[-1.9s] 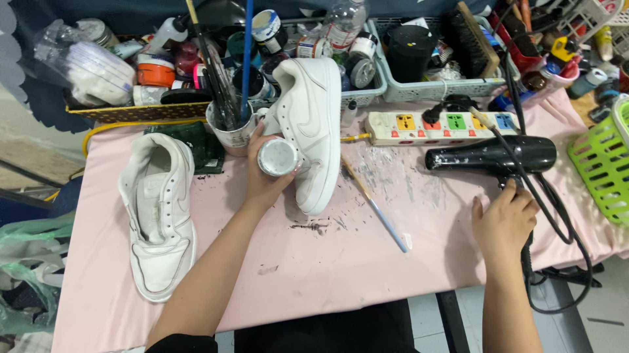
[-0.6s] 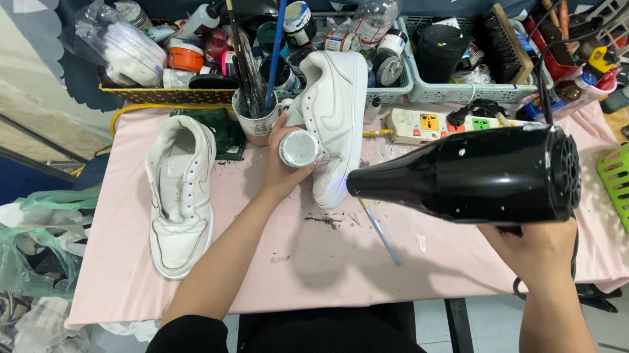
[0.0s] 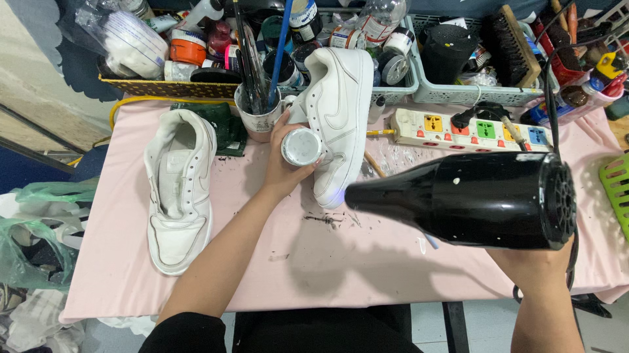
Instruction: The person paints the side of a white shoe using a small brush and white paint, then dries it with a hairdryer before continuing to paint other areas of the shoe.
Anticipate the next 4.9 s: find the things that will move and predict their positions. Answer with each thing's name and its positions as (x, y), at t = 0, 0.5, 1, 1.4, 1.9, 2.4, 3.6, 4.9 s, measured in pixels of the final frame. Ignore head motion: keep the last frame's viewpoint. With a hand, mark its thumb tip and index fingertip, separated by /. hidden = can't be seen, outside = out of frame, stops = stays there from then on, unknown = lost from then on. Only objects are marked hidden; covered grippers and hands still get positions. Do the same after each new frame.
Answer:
black hairdryer: (484, 199) (488, 211) (477, 209) (476, 220) (489, 220) (494, 218) (510, 176) (492, 202)
right hand: (476, 220)/(507, 194) (489, 214)/(515, 192) (480, 224)/(500, 199) (502, 212)/(522, 188) (507, 212)/(526, 189) (508, 208)/(529, 185) (491, 183)/(530, 161) (501, 210)/(518, 183)

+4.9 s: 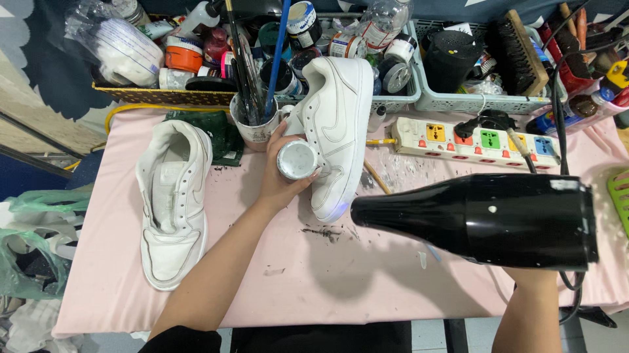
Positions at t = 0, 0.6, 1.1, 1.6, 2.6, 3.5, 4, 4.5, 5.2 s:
black hairdryer: (496, 220) (478, 244) (477, 236) (513, 196) (505, 196) (464, 196) (479, 181) (465, 176) (465, 176)
paintbrush with wooden and light blue handle: (382, 185) (382, 185) (382, 185) (382, 185) (382, 185) (382, 185) (382, 185) (382, 185) (462, 222)
right hand: (506, 229)/(523, 201) (524, 231)/(533, 204) (496, 226)/(527, 201) (493, 203)/(535, 181) (486, 207)/(524, 186) (460, 235)/(464, 231) (466, 213)/(494, 210) (388, 205)/(397, 183) (455, 202)/(462, 184)

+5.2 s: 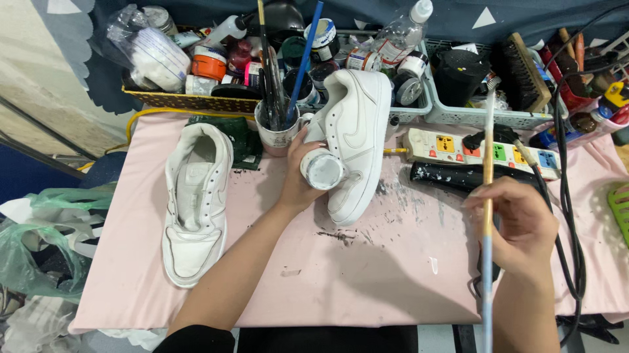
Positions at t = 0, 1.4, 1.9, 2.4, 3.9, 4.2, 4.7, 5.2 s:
paintbrush with wooden and light blue handle: (487, 224) (421, 215) (415, 219) (405, 220) (471, 187) (529, 126) (549, 135) (519, 161)
right hand: (477, 208)/(485, 190) (360, 184)/(366, 177) (349, 183)/(359, 181) (351, 198)/(361, 190) (385, 163)/(379, 167) (510, 120)/(500, 127) (494, 135)/(498, 136) (431, 151)/(446, 147)

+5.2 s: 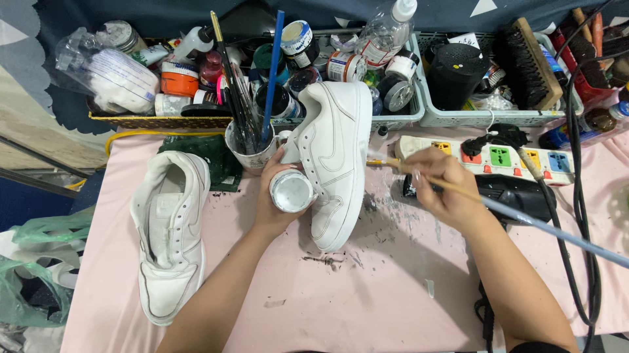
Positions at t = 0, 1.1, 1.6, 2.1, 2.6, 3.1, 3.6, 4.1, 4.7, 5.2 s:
paintbrush with wooden and light blue handle: (501, 208) (506, 197) (494, 209) (500, 215) (480, 191) (486, 208) (487, 151) (514, 209) (441, 236) (414, 239)
right hand: (414, 174)/(429, 171) (409, 178)/(421, 174) (413, 182)/(424, 176) (414, 183)/(426, 181) (409, 144)/(419, 137) (410, 164)/(418, 163) (406, 119)/(414, 118) (435, 179)/(444, 177) (340, 212)/(340, 206) (324, 225)/(329, 220)

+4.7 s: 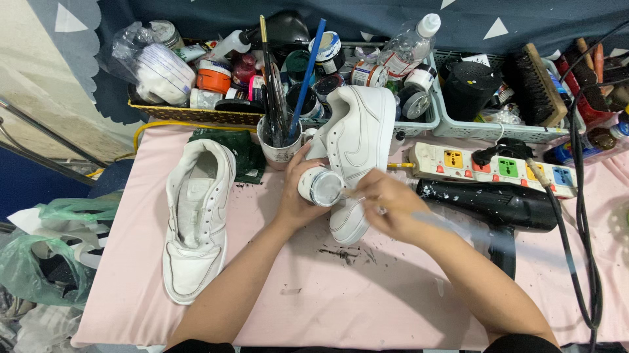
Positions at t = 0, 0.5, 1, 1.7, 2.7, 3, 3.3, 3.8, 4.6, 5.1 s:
black hairdryer: (497, 206) (497, 206) (497, 206) (497, 206) (497, 206) (497, 206) (497, 206) (490, 211) (534, 121) (517, 156)
paintbrush with wooden and light blue handle: (457, 229) (431, 230) (462, 178) (525, 141) (533, 237) (429, 235) (412, 236) stops
right hand: (363, 201)/(366, 194) (348, 212)/(354, 206) (381, 182)/(381, 181) (433, 109)/(442, 107) (454, 185)/(465, 185) (410, 210)/(407, 197) (452, 220)/(464, 207) (487, 259)/(494, 245) (515, 182)/(549, 157) (516, 209)/(540, 183)

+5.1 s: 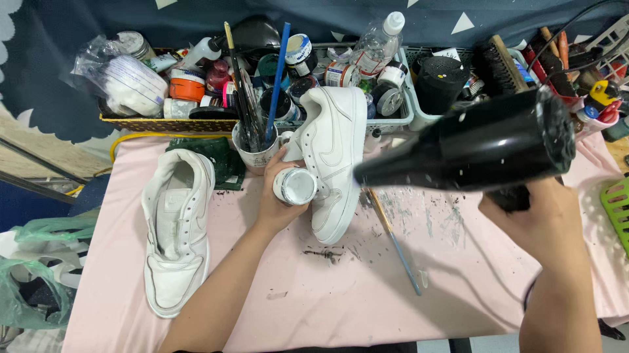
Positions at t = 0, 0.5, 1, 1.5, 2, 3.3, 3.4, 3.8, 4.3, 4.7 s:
black hairdryer: (482, 147) (485, 101) (487, 83) (483, 88) (474, 84) (501, 182) (486, 200) (477, 233) (476, 236) (478, 218)
right hand: (485, 198)/(503, 171) (479, 154)/(502, 131) (485, 142)/(505, 115) (489, 145)/(508, 106) (478, 143)/(501, 107) (483, 212)/(508, 184) (479, 228)/(499, 197) (495, 247)/(501, 225) (509, 245)/(511, 222) (472, 251)/(490, 232)

